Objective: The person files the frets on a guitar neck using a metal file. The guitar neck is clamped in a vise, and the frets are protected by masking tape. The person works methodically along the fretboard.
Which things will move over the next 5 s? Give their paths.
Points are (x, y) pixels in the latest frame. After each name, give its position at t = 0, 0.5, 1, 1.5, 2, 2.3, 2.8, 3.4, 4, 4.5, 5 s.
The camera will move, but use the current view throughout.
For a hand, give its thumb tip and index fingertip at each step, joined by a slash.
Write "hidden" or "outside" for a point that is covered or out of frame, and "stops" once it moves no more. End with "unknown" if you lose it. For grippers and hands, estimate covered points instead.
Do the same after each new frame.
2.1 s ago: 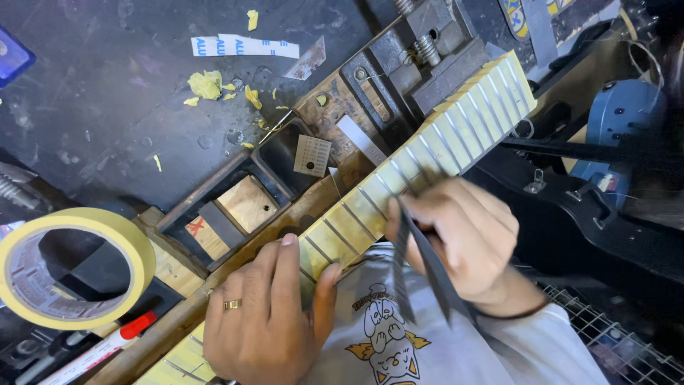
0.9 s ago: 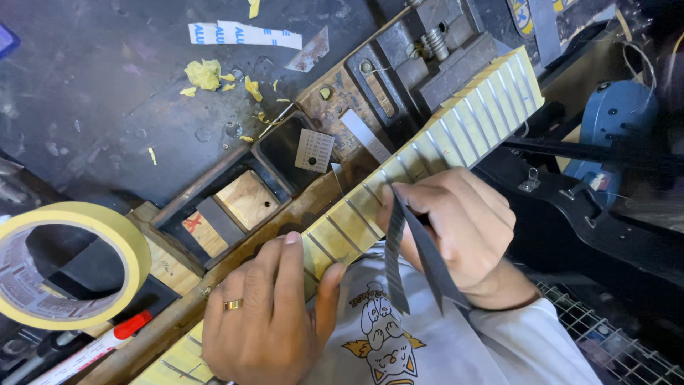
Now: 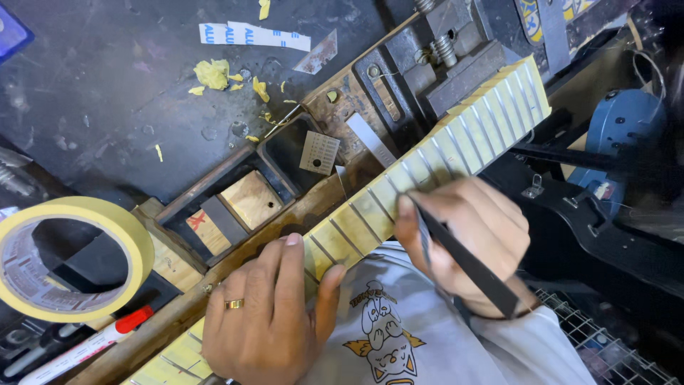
metal fret file with dark sandpaper strip: (462, 257) (462, 287) (449, 270) (417, 210) (478, 281) (466, 245) (452, 233) (466, 263) (433, 223) (465, 244) (479, 260)
right hand: (401, 201)/(405, 209) (414, 216)/(420, 220) (407, 200)/(411, 214) (386, 170)/(399, 188) (418, 222)/(429, 222) (404, 201)/(413, 204) (396, 189)/(407, 197) (415, 215)/(424, 221) (393, 188)/(404, 199) (403, 204)/(416, 209) (417, 216)/(427, 221)

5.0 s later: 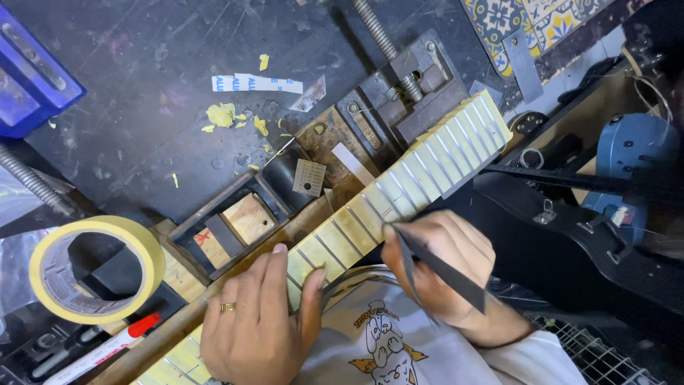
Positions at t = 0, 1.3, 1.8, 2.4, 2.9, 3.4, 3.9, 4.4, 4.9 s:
metal fret file with dark sandpaper strip: (440, 267) (434, 259) (448, 274) (369, 206) (442, 289) (357, 248) (349, 216) (412, 271) (447, 266)
right hand: (385, 229)/(395, 233) (375, 221)/(388, 225) (390, 230)/(411, 265) (355, 183)/(370, 195) (392, 240)/(404, 234) (367, 202)/(371, 207) (365, 186)/(363, 201) (371, 233)/(390, 235) (399, 256)/(403, 258)

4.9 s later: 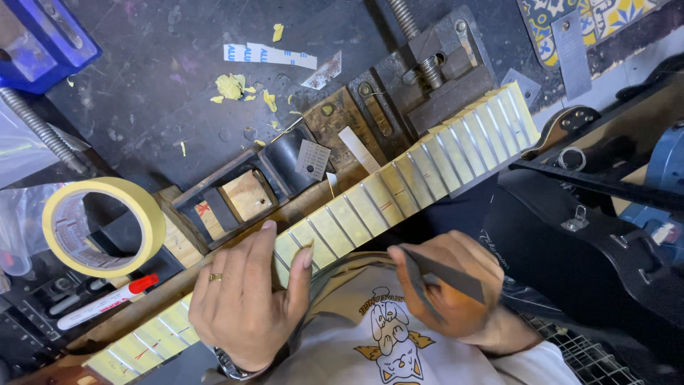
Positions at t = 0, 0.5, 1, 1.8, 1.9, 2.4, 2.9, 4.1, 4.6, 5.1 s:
metal fret file with dark sandpaper strip: (442, 273) (472, 266) (469, 264) (432, 249) (449, 275) (427, 249) (452, 279) (416, 222) (481, 272) (395, 226)
right hand: (393, 256)/(399, 257) (397, 240)/(404, 232) (399, 229)/(403, 230) (371, 212)/(385, 217) (380, 225)/(416, 270) (373, 208)/(384, 216) (399, 234)/(406, 226) (359, 203)/(384, 212) (409, 238)/(415, 231) (369, 210)/(377, 207)

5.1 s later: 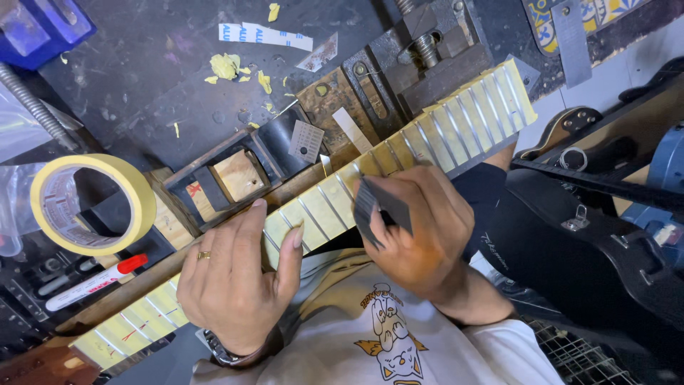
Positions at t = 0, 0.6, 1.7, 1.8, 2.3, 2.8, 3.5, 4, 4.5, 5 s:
metal fret file with dark sandpaper strip: (388, 204) (369, 189) (341, 194) (354, 199) (474, 275) (465, 232) (393, 165) (404, 220) (418, 278) (408, 285)
left hand: (297, 230)/(261, 206) (297, 228)/(262, 203) (280, 242)/(262, 201) (295, 231)/(260, 203) (294, 230)/(259, 203) (296, 237)/(264, 207) stops
right hand: (362, 187)/(370, 185) (365, 171)/(366, 172) (374, 168)/(360, 171) (362, 175)/(361, 177) (392, 225)/(404, 221) (381, 203)/(399, 211) (347, 150)/(368, 177) (346, 188)/(365, 191) (373, 228)/(390, 227) (373, 221)/(384, 213)

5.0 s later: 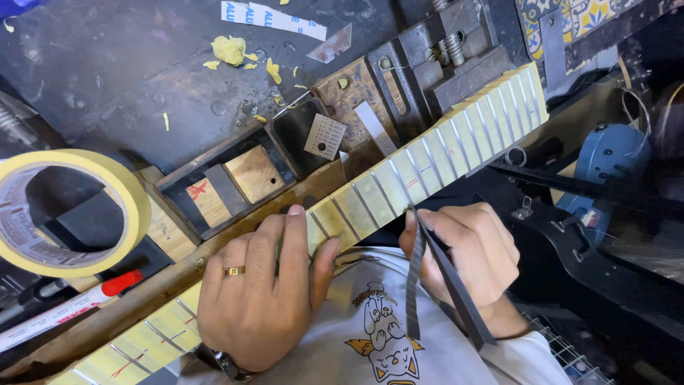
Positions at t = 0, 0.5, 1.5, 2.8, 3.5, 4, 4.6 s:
metal fret file with dark sandpaper strip: (453, 281) (433, 276) (476, 251) (429, 261) (437, 245) (525, 269) (500, 229)
right hand: (410, 219)/(420, 211) (400, 206)/(414, 210) (408, 192)/(423, 205) (401, 214)/(414, 199) (393, 188)/(392, 199) (448, 221)/(453, 217) (417, 206)/(426, 207)

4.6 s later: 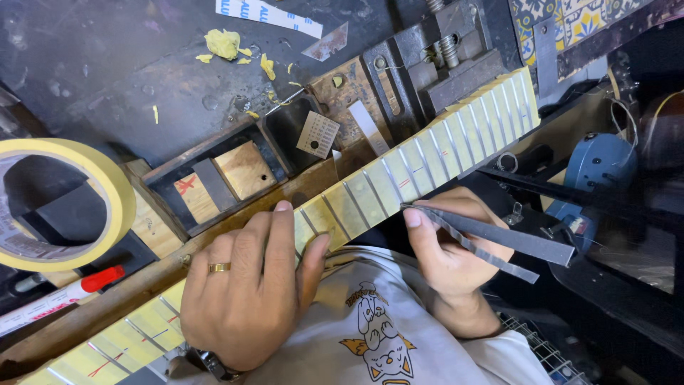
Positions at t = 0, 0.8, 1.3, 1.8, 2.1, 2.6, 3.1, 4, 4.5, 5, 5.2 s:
metal fret file with dark sandpaper strip: (492, 232) (480, 249) (447, 213) (443, 179) (461, 207) (479, 256) (506, 269) (451, 284) (446, 278) (455, 262) (462, 260)
right hand: (409, 206)/(418, 208) (404, 195)/(422, 230) (386, 177)/(397, 198) (378, 149)/(395, 171) (386, 172)/(401, 200) (407, 206)/(420, 231) (436, 216)/(439, 225) (406, 210)/(412, 215) (401, 206)/(412, 215) (397, 197)/(413, 211) (401, 190)/(416, 210)

